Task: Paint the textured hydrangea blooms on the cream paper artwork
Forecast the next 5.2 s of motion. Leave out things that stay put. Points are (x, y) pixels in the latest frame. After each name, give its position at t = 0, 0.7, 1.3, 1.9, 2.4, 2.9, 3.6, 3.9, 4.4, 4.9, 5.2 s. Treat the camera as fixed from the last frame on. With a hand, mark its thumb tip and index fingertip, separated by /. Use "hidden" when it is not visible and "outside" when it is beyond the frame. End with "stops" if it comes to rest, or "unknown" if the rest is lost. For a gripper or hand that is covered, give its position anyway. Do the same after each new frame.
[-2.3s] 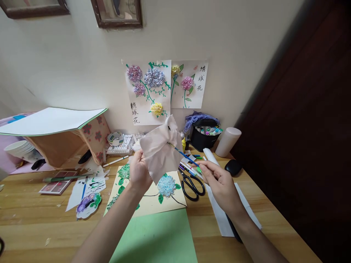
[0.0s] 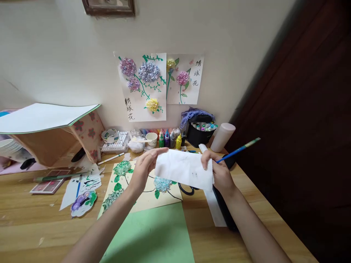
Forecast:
white paper tissue: (184, 169) (168, 154) (173, 150) (115, 130) (111, 133) (107, 135) stops
blue-handled paintbrush: (236, 152) (186, 159) (180, 165) (181, 161) (178, 161) (155, 166) (125, 164) (134, 162) (122, 179) stops
small paint-stained white palette: (83, 203) (83, 203) (83, 203) (83, 203) (83, 203) (83, 203) (69, 208) (63, 204) (93, 184) (100, 186) (101, 187)
left hand: (158, 152)/(166, 148) (160, 146)/(162, 147) (164, 154)/(163, 147) (114, 129)/(114, 130) unknown
right hand: (204, 158)/(207, 168) (191, 164)/(185, 171) (183, 168)/(178, 172) (187, 166)/(182, 173) (181, 167)/(178, 175) (160, 173)/(160, 169) (123, 163)/(118, 163) (133, 160)/(126, 161) (119, 181)/(110, 182) stops

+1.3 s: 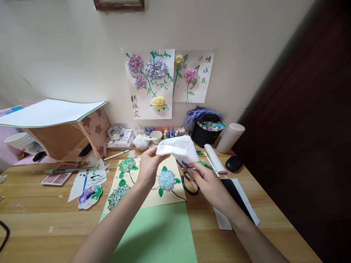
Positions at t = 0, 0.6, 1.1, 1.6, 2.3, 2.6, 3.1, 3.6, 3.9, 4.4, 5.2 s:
white paper tissue: (178, 148) (121, 127) (116, 129) (112, 131) stops
blue-handled paintbrush: (186, 164) (187, 161) (184, 160) (160, 164) (131, 161) (141, 159) (127, 175) (126, 176) (126, 177) (127, 174) (137, 164)
small paint-stained white palette: (90, 197) (90, 197) (90, 197) (90, 197) (77, 200) (71, 196) (99, 179) (105, 181) (106, 182) (106, 182) (90, 174)
left hand: (170, 153)/(169, 145) (120, 126)/(120, 127) unknown
right hand: (189, 168)/(183, 172) (193, 165)/(188, 173) (187, 166)/(183, 174) (165, 172)/(165, 167) (129, 160)/(124, 159) (139, 157)/(132, 158) (124, 178)/(116, 178) (124, 179)/(115, 177) (124, 178)/(115, 178) (126, 175)/(117, 175) (136, 164)/(134, 166)

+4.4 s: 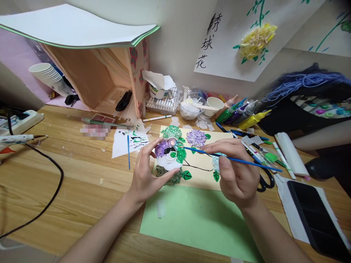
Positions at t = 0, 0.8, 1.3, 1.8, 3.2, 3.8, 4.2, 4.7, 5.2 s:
blue-handled paintbrush: (230, 159) (212, 139) (199, 141) (199, 142) (208, 147) (209, 148) (203, 150) stops
small paint-stained white palette: (170, 153) (151, 141) (152, 141) (152, 141) (165, 149) (149, 139) stops
left hand: (176, 169)/(160, 139) (163, 153)/(142, 130) (163, 153)/(142, 129) (163, 153)/(142, 130) (170, 162)/(158, 137) (160, 149)/(142, 129) stops
right hand: (219, 158)/(204, 153) (209, 138)/(204, 140) (197, 141)/(193, 145) (197, 142)/(193, 146) (204, 149)/(196, 147) (207, 147)/(201, 150) (201, 150)/(196, 156) stops

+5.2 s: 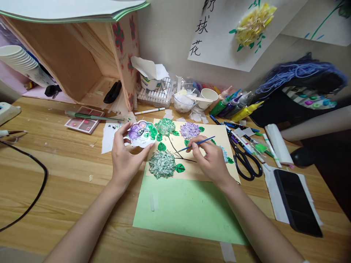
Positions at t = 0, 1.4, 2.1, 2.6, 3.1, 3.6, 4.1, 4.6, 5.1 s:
blue-handled paintbrush: (195, 145) (196, 145) (201, 147) (220, 142) (197, 147) stops
small paint-stained white palette: (142, 134) (143, 134) (159, 145) (152, 140) (147, 136) stops
left hand: (152, 144)/(132, 123) (154, 145)/(133, 123) (164, 158)/(155, 132) (160, 152)/(145, 128) (156, 148)/(138, 125) stops
right hand: (193, 144)/(188, 151) (194, 144)/(190, 150) (197, 149)/(189, 146) (213, 141)/(206, 142) (193, 147)/(189, 151) stops

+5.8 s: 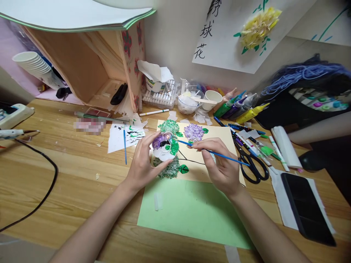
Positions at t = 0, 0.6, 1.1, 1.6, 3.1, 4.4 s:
blue-handled paintbrush: (211, 152) (243, 151) (217, 139) (215, 140) (232, 156) (222, 147)
small paint-stained white palette: (165, 146) (165, 145) (159, 140) (160, 140) (168, 147) (167, 146)
left hand: (170, 159)/(161, 133) (169, 158)/(160, 132) (165, 153)/(153, 127) (165, 153)/(153, 127) (171, 160)/(163, 135) (170, 159)/(162, 132)
right hand: (202, 152)/(193, 149) (228, 146)/(217, 146) (215, 139)/(211, 145) (211, 140)/(209, 145) (221, 152)/(210, 153) (219, 147)/(214, 151)

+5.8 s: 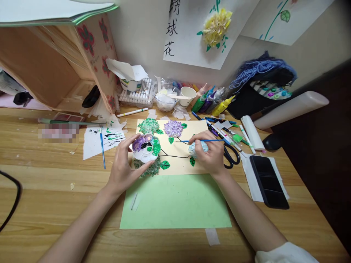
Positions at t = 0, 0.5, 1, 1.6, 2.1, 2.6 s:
blue-handled paintbrush: (200, 141) (192, 152) (195, 151) (196, 139) stops
right hand: (196, 140)/(190, 145) (187, 152)/(177, 152) (192, 150)/(182, 150) (193, 138)/(189, 143) stops

